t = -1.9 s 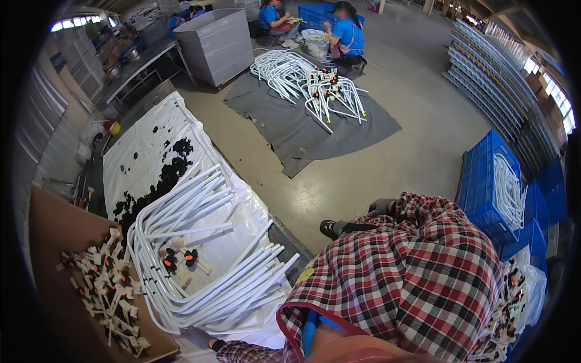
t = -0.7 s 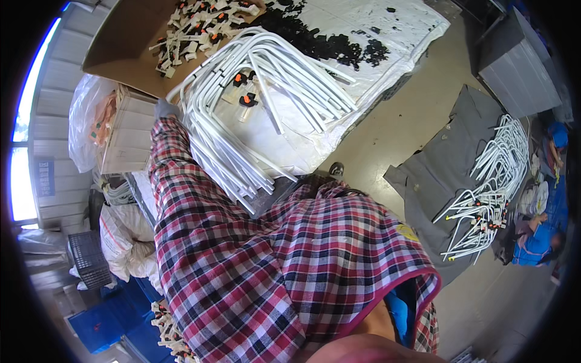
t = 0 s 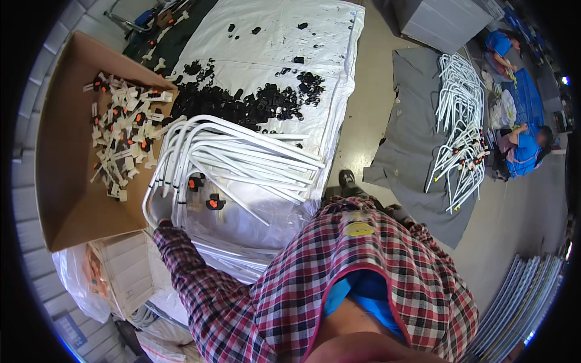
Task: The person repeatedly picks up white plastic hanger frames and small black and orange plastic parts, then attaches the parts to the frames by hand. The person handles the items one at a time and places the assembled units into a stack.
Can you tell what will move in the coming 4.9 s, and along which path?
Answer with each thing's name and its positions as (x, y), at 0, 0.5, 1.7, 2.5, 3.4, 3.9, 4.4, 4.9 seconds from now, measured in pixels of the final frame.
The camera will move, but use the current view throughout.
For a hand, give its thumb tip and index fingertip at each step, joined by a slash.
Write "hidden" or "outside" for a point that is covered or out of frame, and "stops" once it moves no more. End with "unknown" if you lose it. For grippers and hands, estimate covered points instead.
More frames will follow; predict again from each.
white U-shaped tube frame: (149, 195) (190, 178) (154, 235) (142, 182) (187, 181) (164, 223) (153, 181) (157, 164)
cream clamp with black and orange knob: hidden hidden hidden hidden hidden (181, 106) (343, 102) (321, 104)
small black plastic clip: hidden hidden (295, 96) (330, 119) hidden hidden hidden hidden
left hand: (172, 190)/(162, 186) (145, 222)/(135, 210) (182, 274)/(180, 269) (169, 240)/(163, 234) (198, 207)/(179, 196) (189, 262)/(190, 261) (171, 228)/(173, 225) (170, 208)/(162, 197)
right hand: (386, 207)/(385, 208) (300, 137)/(294, 110) (293, 100)/(297, 93) (327, 114)/(322, 121) (176, 150)/(178, 147) (204, 108)/(198, 104) (341, 76)/(340, 82) (323, 88)/(315, 94)

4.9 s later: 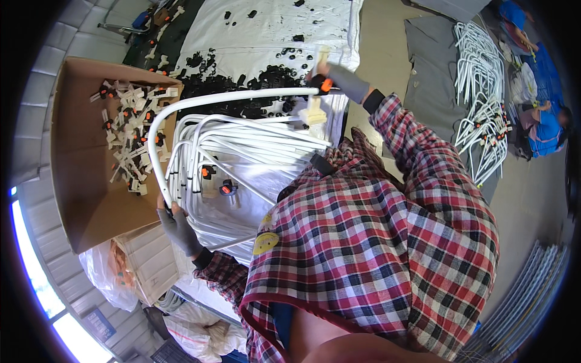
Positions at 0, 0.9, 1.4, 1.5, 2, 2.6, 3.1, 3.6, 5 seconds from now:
white U-shaped tube frame: (155, 163) (223, 105) (170, 151) (164, 168) (158, 118) (187, 101) (177, 117) (156, 131) (314, 28)
cream clamp with black and orange knob: (320, 84) (210, 140) (177, 195) (178, 213) (164, 176) (179, 137) (174, 156) (180, 158) (245, 84)
small black plastic clip: hidden hidden hidden hidden (332, 83) (370, 93) (381, 102) (388, 114) (263, 80)
left hand: (174, 204)/(166, 194) (226, 144)/(211, 128) (188, 190)/(176, 182) (187, 207)/(175, 199) (188, 160)/(177, 155) (190, 137)/(183, 132) (184, 150)/(178, 148) (172, 164)/(167, 164) (253, 97)/(252, 78)
right hand: (322, 69)/(315, 73) (332, 35)/(333, 31) (323, 56)/(326, 43) (317, 55)/(318, 46) (329, 85)/(328, 80) (363, 95)/(364, 91) (378, 104)/(372, 100) (384, 121)/(373, 121) (277, 73)/(284, 63)

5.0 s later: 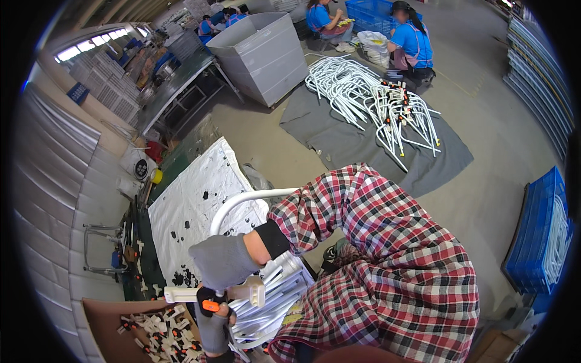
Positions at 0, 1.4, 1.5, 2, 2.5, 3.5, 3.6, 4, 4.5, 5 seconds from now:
white U-shaped tube frame: (216, 227) (212, 306) (211, 312) (207, 321) (203, 318) (201, 315) (202, 311) (204, 295) (201, 275) (204, 276)
cream clamp with black and orange knob: (212, 300) (221, 339) (222, 343) (219, 342) (208, 328) (211, 327) (212, 325) (206, 309) (199, 284) (202, 288)
small black plastic clip: (219, 290) (215, 321) (216, 326) (217, 331) (209, 320) (212, 318) (214, 316) hidden hidden hidden
left hand: (223, 307)/(212, 290) (229, 350)/(199, 324) (230, 347)/(201, 329) (231, 356)/(215, 333) (216, 337)/(203, 318) (219, 337)/(208, 319) (223, 336)/(213, 321) (209, 319)/(199, 297) (205, 297)/(206, 270) (212, 302)/(208, 273)
right hand: (223, 279)/(221, 269) (243, 190)/(242, 191) (255, 200)/(252, 199) (256, 195)/(254, 193) (210, 308)/(201, 308) (196, 288)/(191, 294) (206, 292)/(200, 297) (209, 288)/(200, 287) (209, 271)/(204, 269) (211, 279)/(203, 264)

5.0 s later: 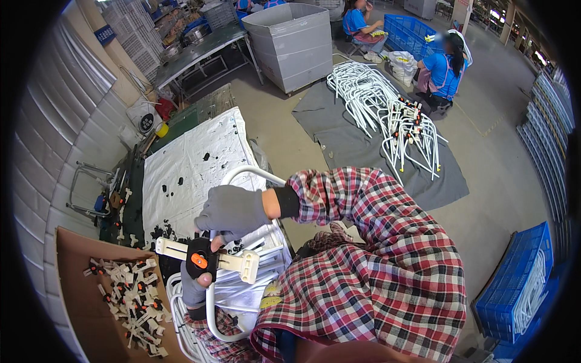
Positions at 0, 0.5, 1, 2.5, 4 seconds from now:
white U-shaped tube frame: (212, 245) (215, 236) (194, 281) outside outside
cream clamp with black and orange knob: (202, 259) (202, 261) (185, 262) outside outside
white U-shaped tube frame: hidden hidden hidden (158, 320) outside
left hand: (213, 279)/(211, 243) (214, 283)/(207, 250) (213, 317)/(208, 311) outside outside
right hand: (217, 250)/(210, 231) (232, 224)/(221, 201) (314, 206)/(313, 205) (215, 245)/(212, 236) (199, 219)/(194, 216)

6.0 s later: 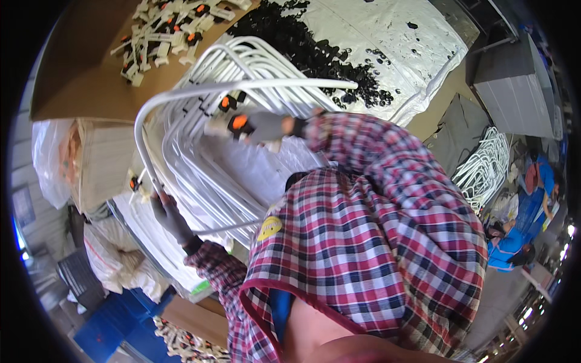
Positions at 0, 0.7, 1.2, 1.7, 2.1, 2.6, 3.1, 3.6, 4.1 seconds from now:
white U-shaped tube frame: (143, 154) (137, 116) (146, 147) (167, 149) (167, 152) (146, 154) (145, 207) (172, 189) (170, 197)
cream clamp with black and orange knob: (241, 124) (377, 85) (373, 119) (388, 71) hidden hidden hidden hidden hidden
cream clamp with black and orange knob: hidden hidden hidden hidden hidden hidden hidden (231, 3) (236, 14)
left hand: (161, 192)/(162, 185) (151, 165)/(151, 159) (158, 188)/(161, 186) (174, 185)/(171, 181) (173, 187)/(170, 183) (161, 187)/(161, 183) (172, 237)/(173, 234) (188, 219)/(184, 214) (189, 224)/(186, 220)
right hand: (255, 137)/(250, 129) (369, 97)/(376, 97) (377, 136)/(375, 133) (405, 84)/(402, 82) outside (365, 79)/(363, 79) (313, 37)/(317, 38) (234, 9)/(237, 8) (229, 25)/(233, 30)

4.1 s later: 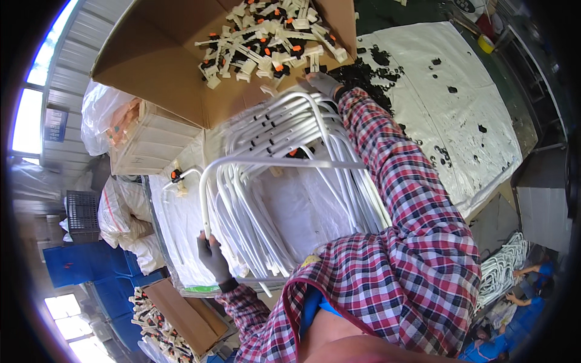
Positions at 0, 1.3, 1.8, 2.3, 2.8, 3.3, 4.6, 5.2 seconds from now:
white U-shaped tube frame: (204, 207) (325, 161) (266, 148) (217, 172) (221, 163) (283, 149) (390, 172) (383, 164)
cream clamp with black and orange knob: (315, 71) (418, 146) (241, 183) (205, 203) (209, 196) (254, 173) (361, 177) (354, 166)
small black plastic clip: hidden hidden (404, 156) (410, 180) (424, 193) (417, 169) (378, 180) (372, 171)
left hand: (211, 237)/(209, 232) (300, 191)/(288, 154) (252, 197)/(249, 188) (217, 205)/(211, 187) (222, 198)/(215, 177) (264, 187)/(266, 158) (358, 212)/(365, 160) (358, 198)/(364, 151)
right hand: (306, 79)/(308, 85) (412, 160)/(398, 135) (407, 170)/(401, 159) (414, 175)/(410, 167) (417, 198)/(417, 187) (405, 179)/(410, 173) (412, 199)/(416, 196) (371, 285)/(362, 284)

